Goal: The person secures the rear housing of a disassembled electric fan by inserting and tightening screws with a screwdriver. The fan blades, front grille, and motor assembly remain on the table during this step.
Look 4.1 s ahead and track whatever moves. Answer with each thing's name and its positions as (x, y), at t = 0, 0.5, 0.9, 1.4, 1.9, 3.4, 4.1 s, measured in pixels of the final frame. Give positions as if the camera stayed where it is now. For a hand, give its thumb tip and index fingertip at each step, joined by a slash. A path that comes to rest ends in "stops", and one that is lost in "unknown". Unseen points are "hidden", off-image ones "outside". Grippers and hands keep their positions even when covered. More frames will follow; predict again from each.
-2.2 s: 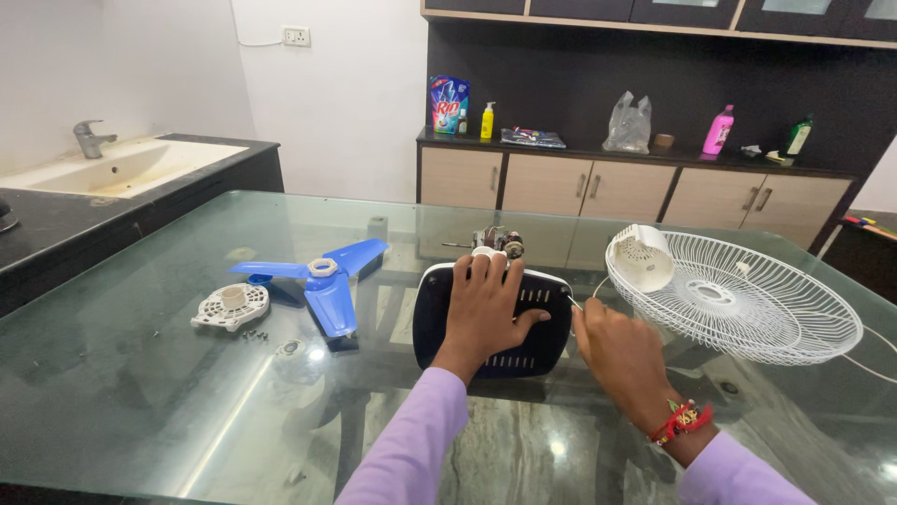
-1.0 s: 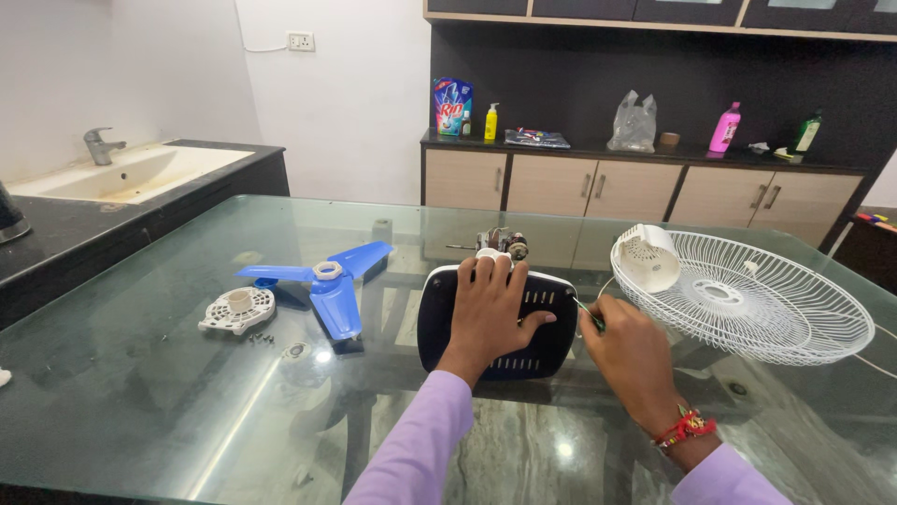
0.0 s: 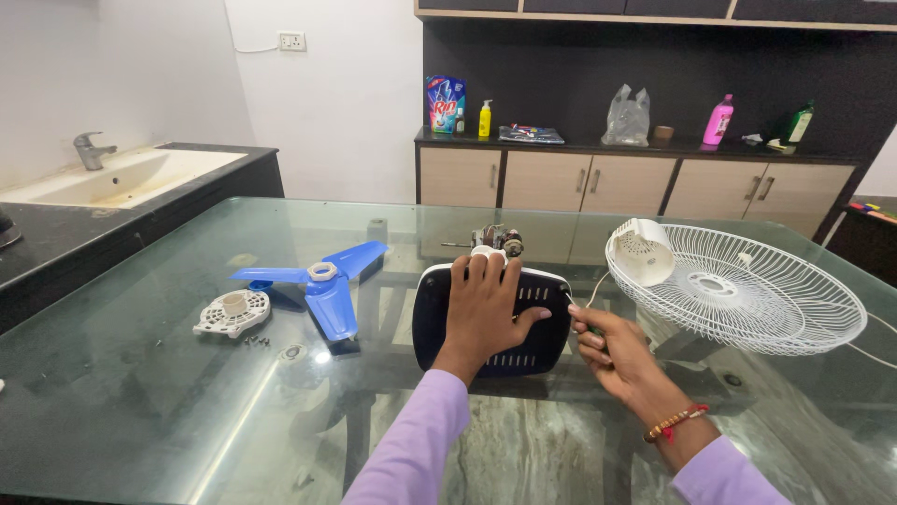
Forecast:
green-handled screwdriver: (590, 330) (597, 317) (598, 314) (594, 316) (580, 311) (592, 315) (588, 311)
left hand: (547, 312)/(513, 264) (557, 288)/(513, 265) (564, 286)/(512, 260) (563, 285)/(517, 265) (563, 286)/(520, 270) (549, 295)/(518, 268) (553, 293)/(514, 265)

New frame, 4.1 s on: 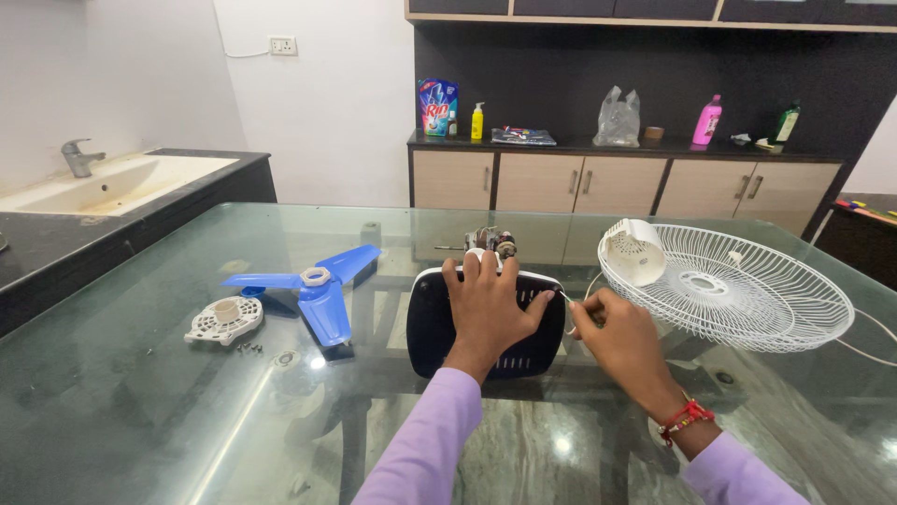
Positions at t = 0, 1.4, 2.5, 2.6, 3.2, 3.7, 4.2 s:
green-handled screwdriver: (582, 313) (567, 302) (589, 320) (589, 321) (576, 309) (590, 325) (596, 322)

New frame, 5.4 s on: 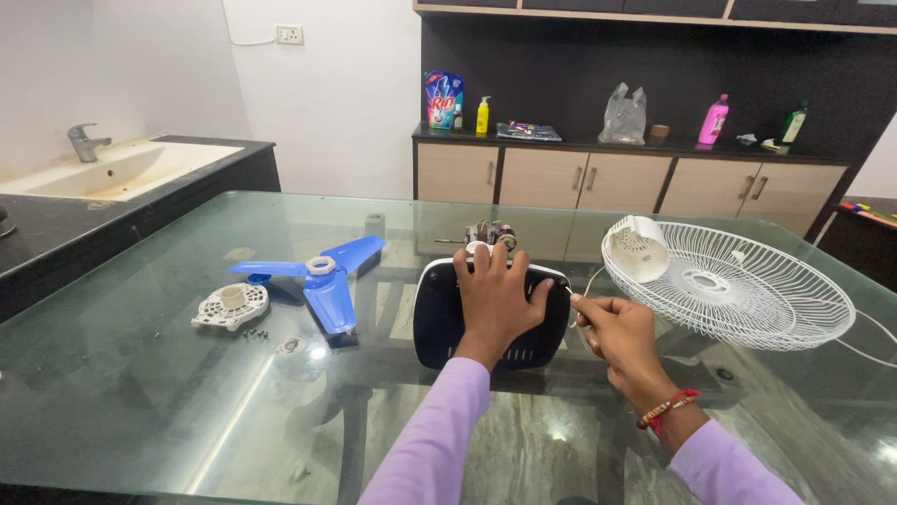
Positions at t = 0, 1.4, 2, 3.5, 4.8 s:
green-handled screwdriver: (583, 313) (655, 347) (646, 381) (635, 398) (635, 398)
small metal screw: hidden hidden hidden (648, 342) (668, 318)
left hand: (548, 283)/(520, 266) (613, 381)/(609, 347) (607, 375)/(603, 347) (594, 364)/(599, 359) (599, 362)/(594, 368)
right hand: (577, 296)/(580, 311) (648, 347)/(652, 343) (628, 367)/(643, 367) (648, 344)/(656, 344) (683, 321)/(673, 318)

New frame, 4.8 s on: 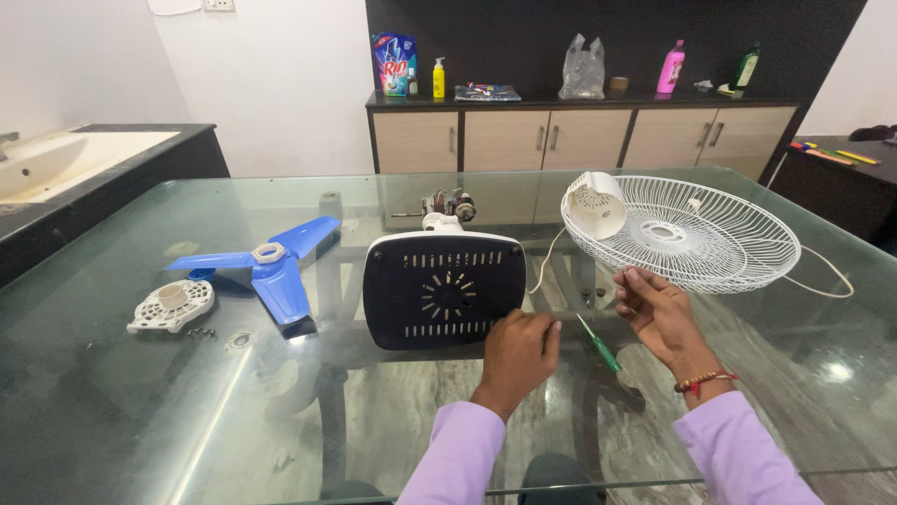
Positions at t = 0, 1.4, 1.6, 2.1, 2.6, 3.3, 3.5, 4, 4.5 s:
small black rubber foot: hidden hidden (618, 287) (520, 337) (431, 347) (445, 355) stops
small metal screw: (622, 275) (658, 271) (659, 270) (603, 283) (480, 333) (447, 360) stops
left hand: (556, 325)/(552, 331) (604, 294)/(610, 293) (620, 296)/(621, 289) (516, 342)/(519, 325) (426, 353)/(434, 337) (443, 364)/(448, 346) stops
right hand: (636, 276)/(627, 274) (670, 272)/(663, 272) (673, 271)/(663, 271) (615, 291)/(607, 286) (490, 342)/(490, 329) (459, 375)/(458, 359) (454, 380)/(454, 363) (455, 381)/(451, 363) (462, 378)/(452, 359)

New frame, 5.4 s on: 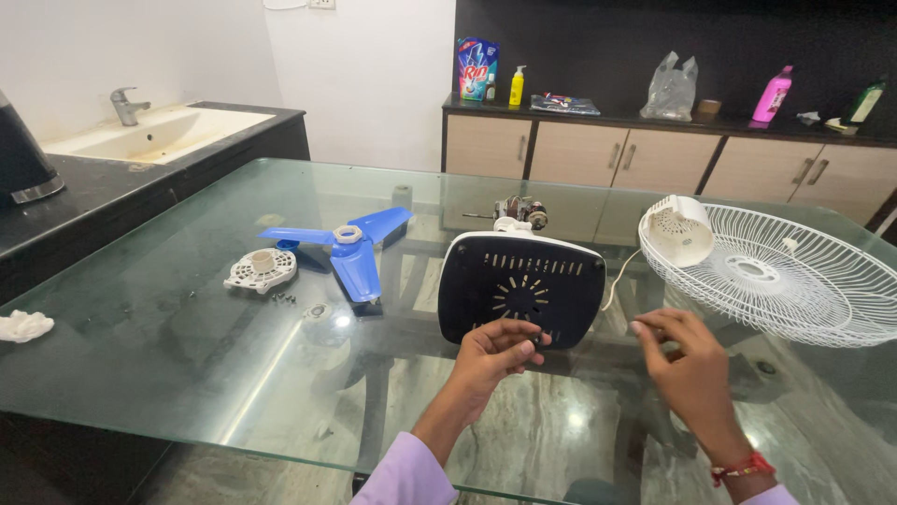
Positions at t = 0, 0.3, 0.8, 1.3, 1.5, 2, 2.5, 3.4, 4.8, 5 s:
green-handled screwdriver: (675, 382) (675, 382) (675, 382) (675, 382) (675, 382) (675, 382) (673, 380) (669, 376) (532, 322) (532, 330)
fan body with black base plate and motor: (520, 286) (520, 286) (519, 290) (529, 287) (539, 287) (538, 274) stops
small black rubber foot: (535, 339) (535, 339) (467, 304) (442, 292) (448, 287) (449, 287) (466, 292) (476, 299) (496, 324) (497, 328)
left hand: (533, 345)/(536, 330) (530, 343)/(534, 328) (463, 309)/(465, 294) (431, 290)/(432, 277) (441, 290)/(443, 279) (445, 291)/(446, 279) (459, 299)/(462, 285) (469, 305)/(471, 291) (490, 332)/(484, 302) (491, 335)/(485, 302)
right hand: (637, 330)/(640, 317) (679, 341)/(684, 334) (593, 330)/(605, 296) (580, 322)/(595, 295) (587, 318)/(600, 291) (584, 304)/(601, 285) (616, 297)/(644, 276) (663, 377)/(678, 377) (508, 322)/(503, 315) (502, 336)/(493, 320)

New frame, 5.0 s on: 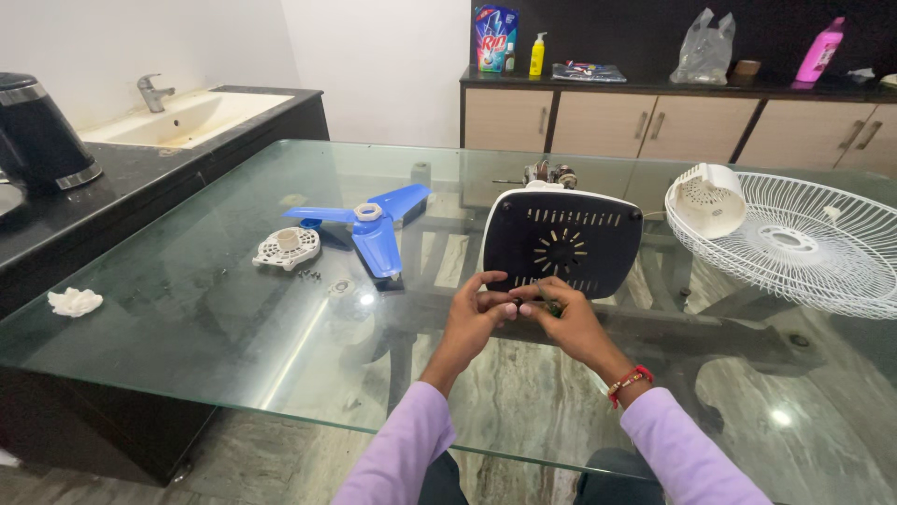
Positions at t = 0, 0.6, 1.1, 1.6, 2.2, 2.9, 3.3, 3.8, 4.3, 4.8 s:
green-handled screwdriver: (552, 304) (545, 303) (553, 312) (543, 310) (535, 303) (531, 300) (532, 301) (532, 302) (527, 299) (531, 292)
left hand: (511, 308)/(504, 276) (512, 305)/(507, 278) (460, 268)/(453, 253) (489, 280)/(486, 253) (495, 285)/(495, 259) (496, 286)/(495, 260) (495, 288)/(492, 258) (497, 287)/(494, 260) (498, 287)/(493, 260) (501, 295)/(499, 255)
right hand: (522, 310)/(513, 294) (522, 313)/(525, 302) (520, 311)/(523, 299) (518, 312)/(520, 295) (518, 307)/(519, 293) (512, 304)/(514, 294) (512, 305)/(514, 295) (511, 305)/(515, 291) (509, 301)/(513, 293) (507, 298)/(516, 300)

